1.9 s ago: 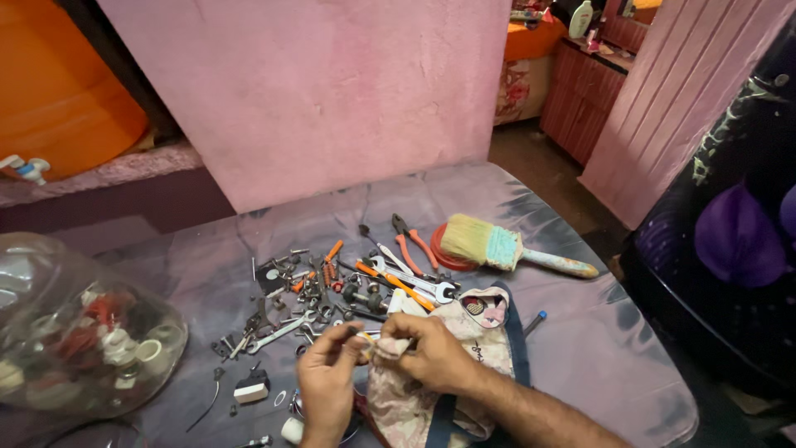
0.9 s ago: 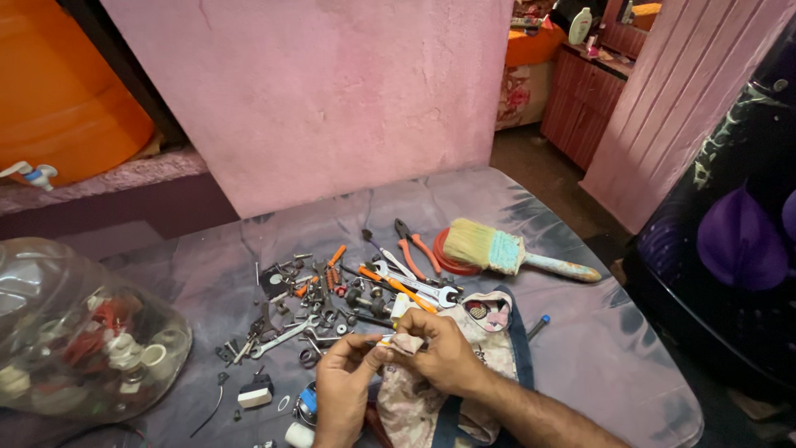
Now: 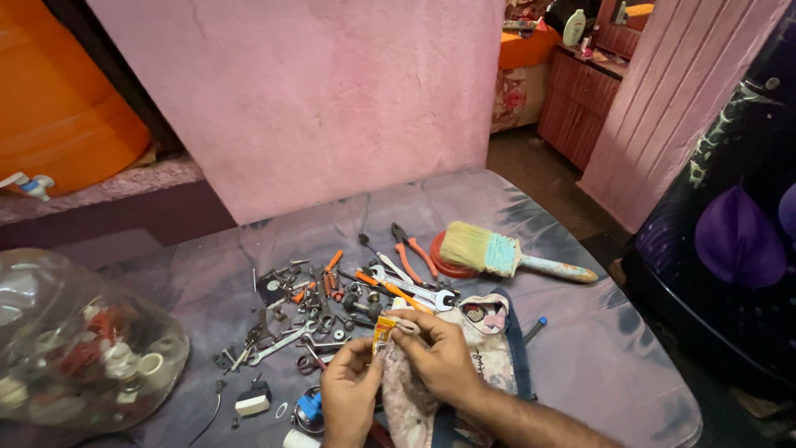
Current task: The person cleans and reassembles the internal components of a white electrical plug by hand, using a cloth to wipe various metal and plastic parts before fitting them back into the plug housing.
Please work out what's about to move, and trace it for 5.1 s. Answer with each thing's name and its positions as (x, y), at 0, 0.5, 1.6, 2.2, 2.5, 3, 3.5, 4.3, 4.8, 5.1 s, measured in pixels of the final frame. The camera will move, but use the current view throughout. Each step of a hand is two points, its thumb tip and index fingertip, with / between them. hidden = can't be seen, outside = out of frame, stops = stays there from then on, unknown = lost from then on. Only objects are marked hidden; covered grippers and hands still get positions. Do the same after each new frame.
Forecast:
floral cloth with dark blue trim: (450, 381) (454, 380) (451, 380) (454, 380) (453, 381) (455, 374) (441, 355) (424, 403) (446, 416) (453, 413)
small yellow-orange packet: (383, 332) (384, 334) (384, 337) (392, 336) (388, 337) (351, 332) outside hidden hidden hidden
left hand: (382, 355)/(377, 342) (382, 362)/(369, 336) (379, 353)/(374, 338) (376, 351)/(373, 344) (385, 355)/(380, 349) (345, 349)/(348, 345) outside outside outside outside/(220, 436)
right hand: (395, 335)/(387, 317) (386, 349)/(385, 346) (393, 344)/(390, 338) (388, 352)/(389, 350) (399, 333)/(398, 334) (414, 330)/(414, 323) (426, 336)/(430, 330) (404, 359)/(408, 354) (405, 349)/(409, 340) (410, 343)/(414, 331)

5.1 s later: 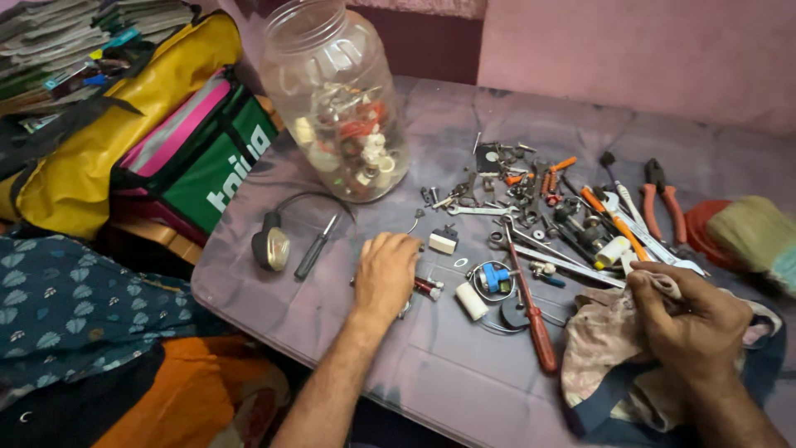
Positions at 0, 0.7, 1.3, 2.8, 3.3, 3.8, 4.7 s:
floral cloth with dark blue trim: (647, 363) (653, 367) (651, 366) (661, 368) (661, 365) (671, 357) (664, 355)
short thin wire piece: (414, 224) (414, 224) hidden hidden hidden (579, 253) (580, 258)
left hand: (418, 256)/(420, 242) (406, 234)/(406, 235) (419, 213)/(416, 213) (608, 273)/(612, 270) (605, 272)/(605, 268) (570, 257)/(570, 253) (601, 271)/(602, 263)
right hand: (639, 274)/(650, 265) (645, 274)/(655, 261) (636, 279)/(644, 267) (621, 282)/(620, 278) (626, 275)/(627, 277) (640, 265)/(635, 267) (607, 289)/(610, 272)

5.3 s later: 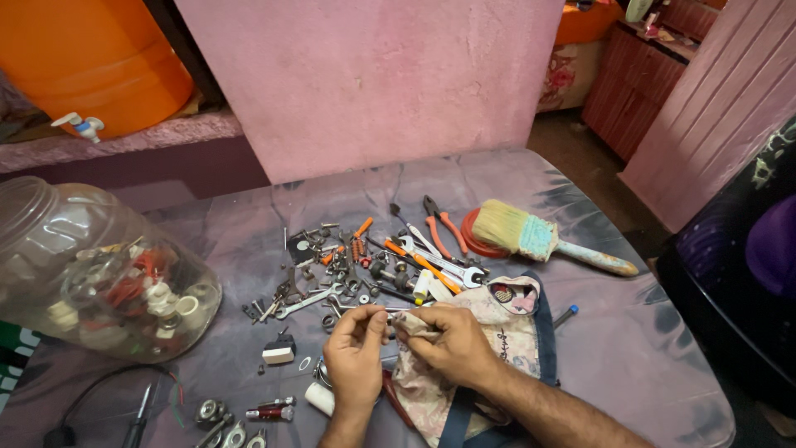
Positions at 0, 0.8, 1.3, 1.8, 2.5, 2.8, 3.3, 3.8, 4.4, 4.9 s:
floral cloth with dark blue trim: (473, 363) (473, 364) (468, 352) (481, 364) (476, 374) (487, 371) (488, 370) (490, 366) stops
short thin wire piece: (389, 316) (172, 268) outside hidden hidden hidden hidden hidden hidden hidden
left hand: (383, 315)/(383, 309) (248, 310)/(246, 307) outside outside (349, 267)/(340, 255) (372, 278)/(368, 265) (368, 253)/(354, 252) (372, 252)/(357, 247) (359, 245)/(360, 245) (363, 255)/(361, 254)
right hand: (414, 338)/(407, 318) (422, 326)/(416, 321) (416, 336)/(415, 321) (416, 343)/(415, 332) (397, 362)/(405, 343) (406, 367)/(427, 366) (404, 361)/(422, 356) stops

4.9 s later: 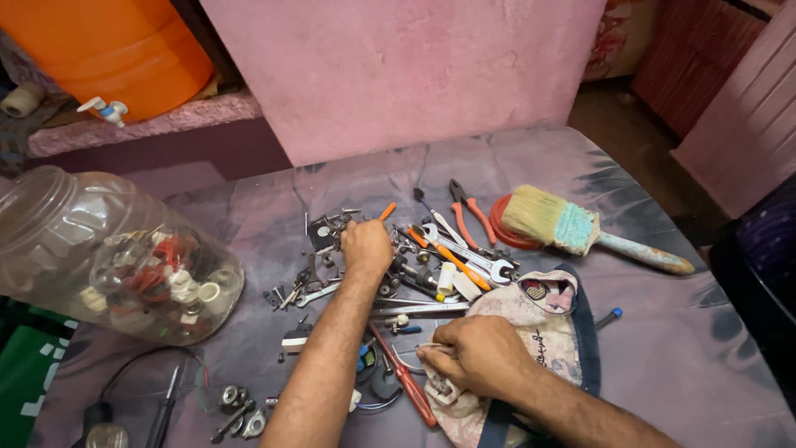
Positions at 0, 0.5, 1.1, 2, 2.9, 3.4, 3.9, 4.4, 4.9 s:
floral cloth with dark blue trim: (512, 358) (514, 358) (504, 375) (493, 351) (500, 361) stops
small ribbed orange-red part: hidden (388, 226) (415, 294) (413, 304) (381, 296) (398, 298) (389, 294) (379, 286) (375, 297)
orange and white toothbrush: (454, 261) (454, 261) (454, 261) (454, 261) (454, 261) (441, 254) (444, 253) (430, 304) (431, 286)
left hand: (384, 238)/(382, 237) (394, 235)/(389, 225) (412, 296)/(415, 286) (420, 308)/(423, 301) (394, 289)/(396, 279) (413, 306)/(401, 278) (402, 297)/(398, 273) (383, 292)/(381, 265) (376, 301)/(380, 269)
right hand: (422, 356)/(441, 351) (423, 352)/(442, 348) (448, 300)/(450, 286) (433, 321)/(432, 303) (451, 282)/(455, 269) (450, 280)/(451, 271) (459, 273)/(461, 250) (439, 306)/(434, 297) (446, 295)/(442, 283)

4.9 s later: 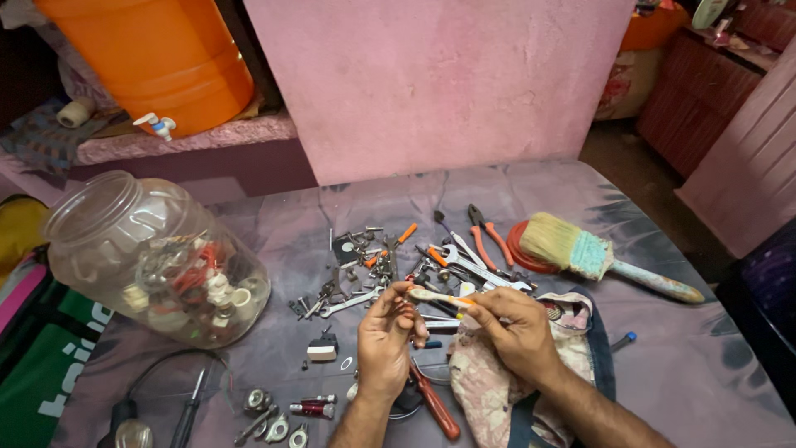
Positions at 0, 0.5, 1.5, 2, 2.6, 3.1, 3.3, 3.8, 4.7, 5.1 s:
small ribbed orange-red part: (408, 309) (405, 308) (405, 293) (404, 295) (410, 312) (409, 307) (402, 308) (405, 302) (444, 333) (467, 316)
orange and white toothbrush: (458, 302) (460, 300) (444, 315) (442, 317) (448, 309) (450, 313) (451, 313) (447, 319) (463, 311) (493, 295)
left hand: (409, 312)/(411, 284) (406, 311)/(411, 285) (389, 311)/(398, 284) (387, 308)/(400, 285) (403, 315)/(412, 290) (400, 315)/(411, 287) (392, 311)/(400, 285) (389, 314)/(401, 287) (416, 316)/(441, 301) (439, 321)/(440, 305)
right hand: (473, 310)/(469, 299) (472, 309)/(467, 298) (456, 326)/(450, 316) (456, 328)/(453, 317) (465, 320)/(462, 311) (462, 327)/(459, 316) (467, 326)/(463, 317) (459, 331)/(455, 322) (454, 344)/(462, 336) (472, 322)/(473, 306)

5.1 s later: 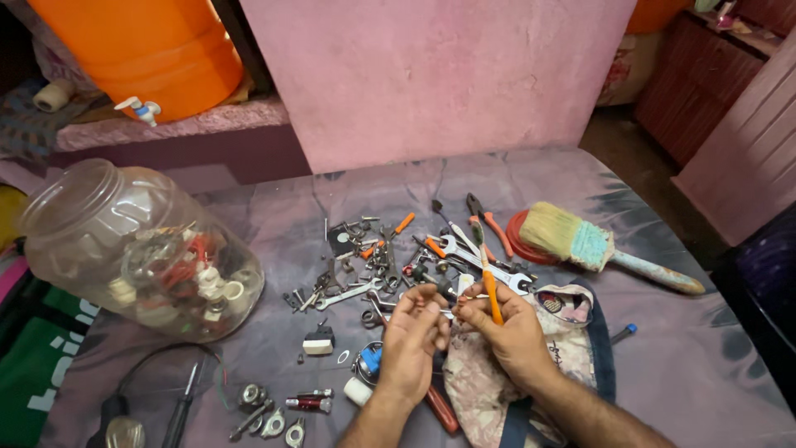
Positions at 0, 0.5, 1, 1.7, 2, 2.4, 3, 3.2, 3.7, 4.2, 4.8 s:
small ribbed orange-red part: (461, 302) (457, 317) (457, 316) (420, 293) (421, 295) (426, 298) (429, 295) (433, 300) (427, 295) (403, 293) hidden
orange and white toothbrush: (489, 281) (483, 282) (481, 284) (469, 289) (473, 291) (485, 291) (473, 298) (482, 290) (485, 291) (490, 274) (470, 291)
left hand: (433, 308)/(434, 291) (473, 345)/(451, 282) (471, 346)/(451, 291) (437, 320)/(415, 270) (437, 322)/(414, 270) (441, 325)/(420, 273) (443, 329)/(427, 276) (446, 331)/(429, 276) (434, 317)/(421, 269) (396, 306)/(407, 282) (54, 180)/(100, 185)
right hand: (466, 309)/(468, 292) (469, 310)/(463, 300) (468, 312)/(459, 302) (481, 296)/(477, 283) (482, 297)/(477, 286) (490, 292)/(484, 283) (486, 299)/(477, 286) (490, 293)/(484, 284) (491, 290)/(485, 283) (498, 284)/(496, 275) (483, 301)/(485, 291)

